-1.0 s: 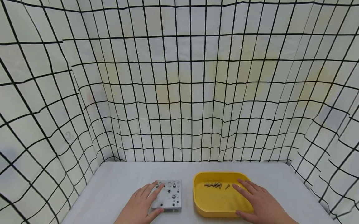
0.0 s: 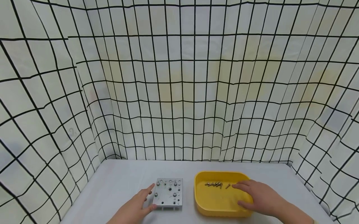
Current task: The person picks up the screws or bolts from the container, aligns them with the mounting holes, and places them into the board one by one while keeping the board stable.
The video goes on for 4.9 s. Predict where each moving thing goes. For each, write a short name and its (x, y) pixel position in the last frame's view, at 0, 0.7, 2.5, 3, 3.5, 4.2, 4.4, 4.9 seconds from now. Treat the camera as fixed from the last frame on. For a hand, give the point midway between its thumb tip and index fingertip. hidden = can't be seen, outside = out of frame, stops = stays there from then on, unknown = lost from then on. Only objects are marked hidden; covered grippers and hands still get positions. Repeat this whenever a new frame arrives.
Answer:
small metal screw: (228, 186) (228, 186) hidden hidden hidden (226, 184) (226, 183) (219, 180)
right hand: (226, 194) (226, 188) (221, 187) unknown

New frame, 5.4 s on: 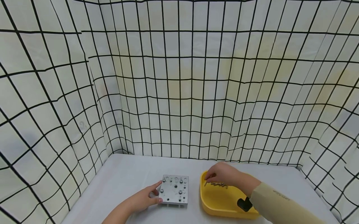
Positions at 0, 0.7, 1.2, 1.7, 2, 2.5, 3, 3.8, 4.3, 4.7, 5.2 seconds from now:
small metal screw: (205, 184) (184, 193) (179, 198) (179, 200) (179, 199) hidden hidden (180, 200) stops
right hand: (199, 181) (177, 191) (173, 196) (171, 198) (173, 199) (172, 200) (172, 197) (207, 182) (223, 180) (221, 183) (222, 184)

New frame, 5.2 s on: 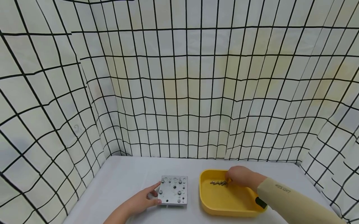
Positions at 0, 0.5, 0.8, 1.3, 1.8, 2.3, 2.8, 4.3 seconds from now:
small metal screw: hidden hidden hidden hidden hidden (228, 182) (225, 178) (175, 187)
right hand: (221, 183) (221, 185) (222, 185) (222, 185) (221, 183) (221, 180) (217, 176) (169, 186)

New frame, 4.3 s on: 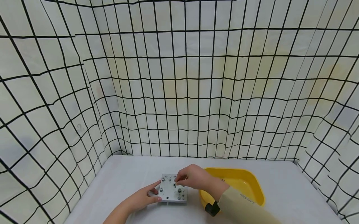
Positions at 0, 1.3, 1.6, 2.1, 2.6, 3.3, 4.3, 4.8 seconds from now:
small metal screw: (176, 185) (167, 197) stops
right hand: (169, 183) (160, 196) (160, 197) (162, 192) (179, 176) (217, 175) (216, 181) (218, 183)

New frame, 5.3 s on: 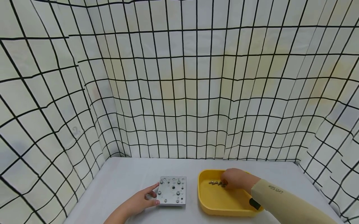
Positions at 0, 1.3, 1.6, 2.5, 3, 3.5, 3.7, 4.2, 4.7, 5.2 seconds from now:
small metal screw: hidden (217, 177) (209, 177) (177, 181) (173, 185) stops
right hand: (218, 186) (209, 175) (200, 175) (170, 178) (165, 183) (166, 187) (165, 187) (166, 185) (178, 175) (210, 176)

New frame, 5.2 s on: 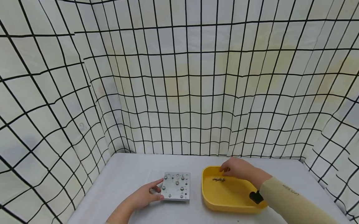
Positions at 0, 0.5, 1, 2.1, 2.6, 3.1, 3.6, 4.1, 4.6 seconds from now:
small metal screw: hidden hidden hidden hidden (227, 179) (223, 175) (206, 179) (187, 187) (185, 193)
right hand: (213, 173) (219, 179) (218, 181) (221, 181) (219, 178) (215, 173) (199, 178) (181, 185) (178, 191)

